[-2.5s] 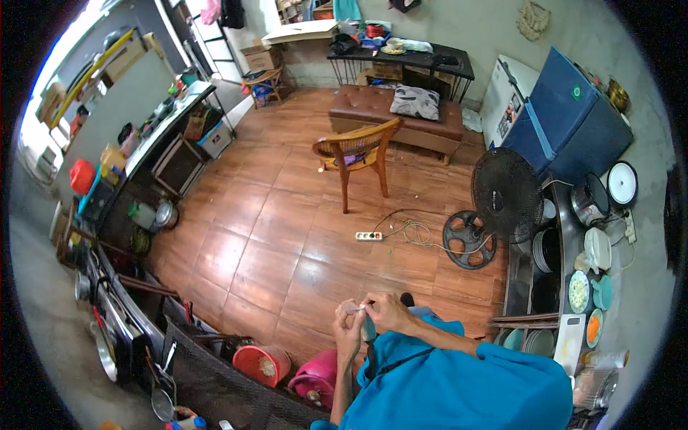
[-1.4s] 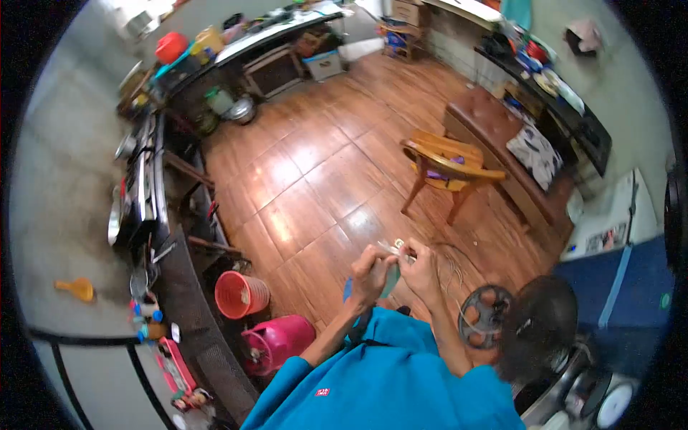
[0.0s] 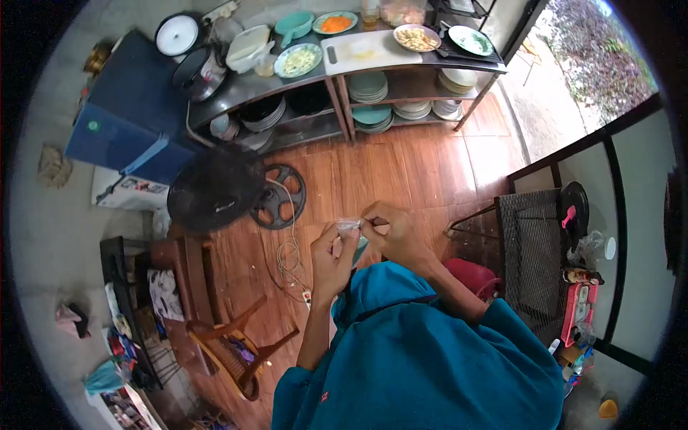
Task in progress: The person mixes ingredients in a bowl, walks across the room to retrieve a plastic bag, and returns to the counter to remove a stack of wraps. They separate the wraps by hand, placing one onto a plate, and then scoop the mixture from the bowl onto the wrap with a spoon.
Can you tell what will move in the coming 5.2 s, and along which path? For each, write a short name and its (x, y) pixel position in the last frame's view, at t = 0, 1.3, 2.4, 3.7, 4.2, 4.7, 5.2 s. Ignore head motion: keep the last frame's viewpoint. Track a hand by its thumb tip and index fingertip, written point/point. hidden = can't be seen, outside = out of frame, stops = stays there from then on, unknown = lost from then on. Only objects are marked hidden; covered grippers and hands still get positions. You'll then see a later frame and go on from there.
clear plastic bag: (348, 227) (339, 107) (332, 126) (310, 101) (295, 75) (321, 28) (339, 0)
stack of wraps: hidden hidden (339, 123) (321, 95) (304, 74) (332, 26) (347, 1)
plain pale green plate: (368, 83) (368, 83) hidden (375, 99) (358, 53) (360, 42) outside
left hand: (355, 231)/(358, 229) (349, 112)/(347, 115) (335, 124)/(334, 127) (315, 98)/(315, 101) (301, 73)/(303, 73) (325, 28)/(324, 27) outside/(341, 0)
right hand: (364, 224)/(366, 220) (355, 107)/(358, 106) (369, 102)/(377, 101) (399, 104)/(403, 106) (389, 59)/(391, 64) (380, 44)/(388, 50) (359, 1)/(359, 2)

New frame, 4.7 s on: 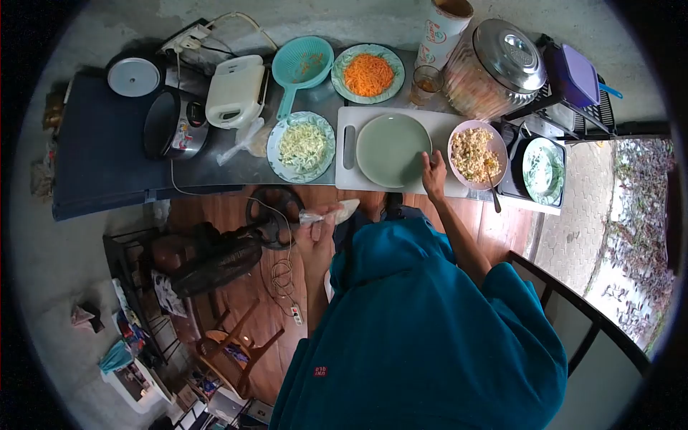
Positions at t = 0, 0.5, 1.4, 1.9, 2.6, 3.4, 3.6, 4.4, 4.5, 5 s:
clear plastic bag: (325, 215) (368, 162) (389, 134) (403, 127) (402, 138) (412, 224) (418, 286) (434, 231) (432, 233) (430, 177)
stack of wraps: (344, 211) (383, 169) (397, 161) (405, 145) (402, 158) (426, 245) (452, 291) (455, 233) (461, 229) (447, 203)
plain pale green plate: (393, 150) (413, 155) stops
left hand: (331, 218)/(329, 210) (368, 161)/(373, 154) (391, 133)/(387, 143) (400, 130)/(397, 123) (384, 151)/(408, 140) (419, 244)/(410, 235) (414, 302)/(411, 283) (427, 258)/(429, 247) (406, 258)/(411, 246) (403, 156)/(415, 125)
right hand: (423, 153)/(432, 152) (408, 165)/(410, 155) (410, 138)/(412, 130) (418, 143)/(412, 139) (426, 129)/(420, 112) (445, 237)/(447, 234) (459, 296)/(458, 291) (485, 241)/(491, 202) (502, 237)/(517, 200) (467, 172)/(462, 141)

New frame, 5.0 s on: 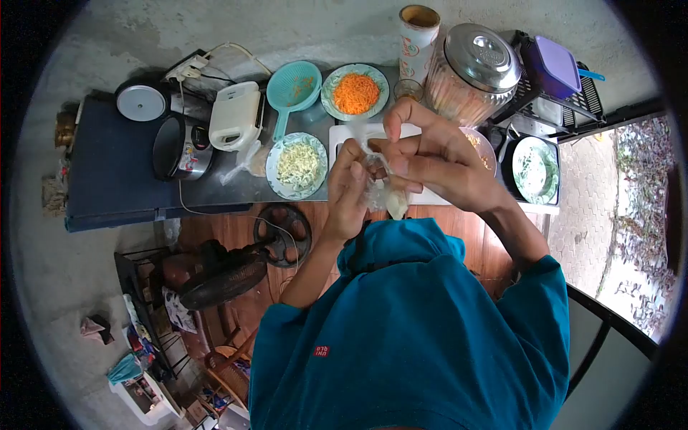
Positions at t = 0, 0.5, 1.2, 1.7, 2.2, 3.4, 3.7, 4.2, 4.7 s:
clear plastic bag: (375, 177) (378, 202) (387, 228) (383, 209) (380, 195) (321, 192) (318, 187) (332, 117) (329, 119)
stack of wraps: (394, 200) (377, 190) (390, 217) (387, 175) (381, 156) (341, 148) (355, 139) (390, 126) (372, 134)
left hand: (353, 162)/(371, 135) (358, 161)/(373, 167) (388, 213)/(404, 214) (366, 201)/(398, 196) (374, 185)/(378, 169) (312, 162)/(337, 170) (312, 157)/(336, 164) (331, 112)/(337, 117) (343, 117)/(366, 125)
right hand: (399, 167)/(391, 141) (391, 144)/(381, 143) (388, 197)/(395, 184) (394, 149)/(390, 114) (372, 144)/(375, 129) (336, 135)/(348, 122) (361, 125)/(375, 116) (403, 114)/(411, 110) (380, 118)/(388, 110)

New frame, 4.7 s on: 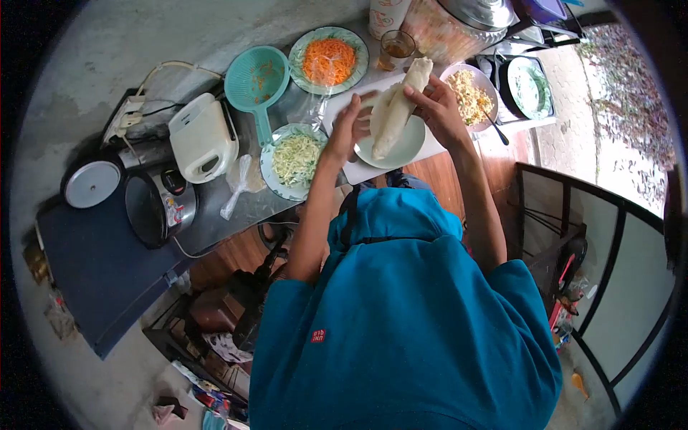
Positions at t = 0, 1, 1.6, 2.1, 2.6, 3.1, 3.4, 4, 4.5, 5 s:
stack of wraps: (401, 107) (408, 125) (407, 130) (416, 135) (452, 147) (467, 152) (460, 151) (456, 148) (458, 153) (449, 143)
single thin wrap: hidden (412, 112) (417, 121) (424, 128) (438, 122) (432, 127) (397, 122) (402, 116) (407, 121) (376, 117)
left hand: (355, 96)/(375, 95) (370, 112)/(382, 118) (367, 120)/(378, 128) (360, 124)/(374, 132) (378, 106)/(389, 107) (388, 110)/(393, 119) (368, 123)/(362, 124) (405, 139)/(397, 134) (410, 147)/(409, 137) (414, 147)/(409, 134)
right hand: (408, 88)/(406, 75) (399, 107)/(396, 101) (402, 111)/(393, 107) (413, 118)/(406, 112) (454, 132)/(451, 123) (474, 137)/(470, 131) (463, 136)/(460, 128) (458, 134)/(458, 123) (462, 137)/(460, 127) (449, 128)/(449, 118)

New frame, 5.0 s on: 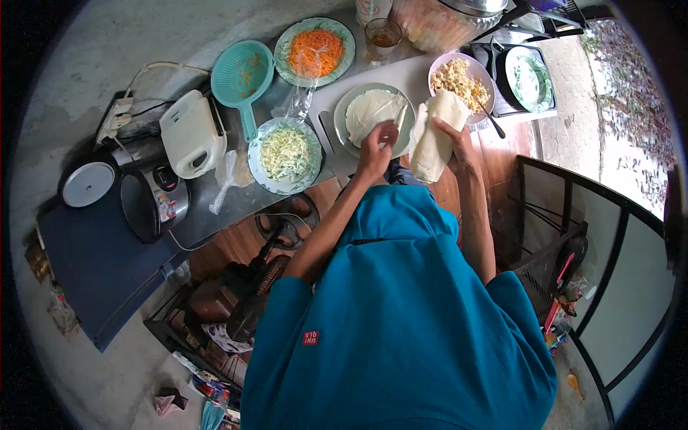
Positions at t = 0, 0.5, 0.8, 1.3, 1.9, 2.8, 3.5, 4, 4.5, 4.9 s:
stack of wraps: (436, 135) (384, 123) (374, 118) (386, 123) (377, 120) (442, 157) (424, 148) (426, 147) (405, 124) (376, 121)
left hand: (400, 140)/(396, 126) (369, 107)/(378, 102) (361, 106)/(363, 100) (382, 123)/(366, 104) (377, 115)/(374, 105) (433, 157)/(431, 140) (409, 147)/(413, 133) (406, 143)/(410, 133) (373, 121)/(358, 104) (349, 116)/(366, 107)
right hand: (436, 120)/(437, 109) (380, 108)/(392, 91) (384, 114)/(403, 88) (393, 127)/(391, 100) (381, 127)/(386, 91) (444, 153)/(447, 137) (438, 143)/(431, 135) (436, 152)/(438, 129) (417, 129)/(418, 100) (379, 129)/(384, 97)

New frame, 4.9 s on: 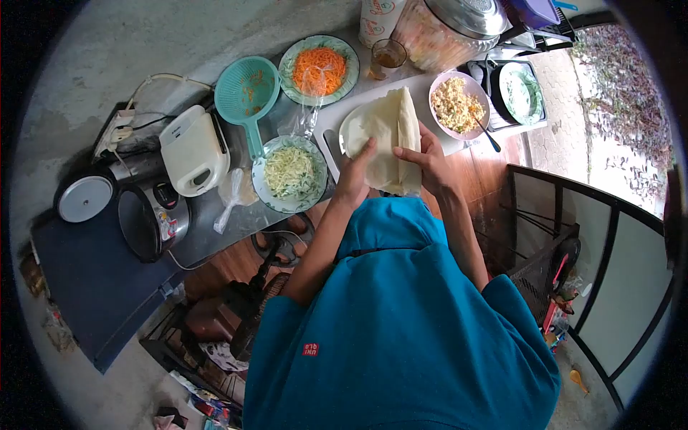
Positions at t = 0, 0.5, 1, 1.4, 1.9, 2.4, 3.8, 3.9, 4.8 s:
stack of wraps: (389, 142) (369, 149) (344, 158) (316, 180) (303, 192) hidden (348, 174) (349, 174) (292, 193)
single thin wrap: (371, 134) (371, 134) (371, 134) (381, 137) (379, 135) (330, 128) (317, 98) stops
single thin wrap: hidden hidden hidden hidden hidden hidden (359, 170) (362, 168) (367, 139)
left hand: (365, 138)/(378, 128) (353, 149)/(353, 136) (325, 159)/(326, 145) (295, 186)/(295, 172) (281, 202)/(283, 187) unknown
right hand: (395, 150)/(396, 119) (394, 141)/(391, 131) (378, 139)/(375, 134) (397, 139)/(404, 137) (399, 137)/(406, 135) (347, 106)/(351, 97) (384, 157)/(386, 149) (388, 153)/(388, 144) (369, 131)/(367, 120)

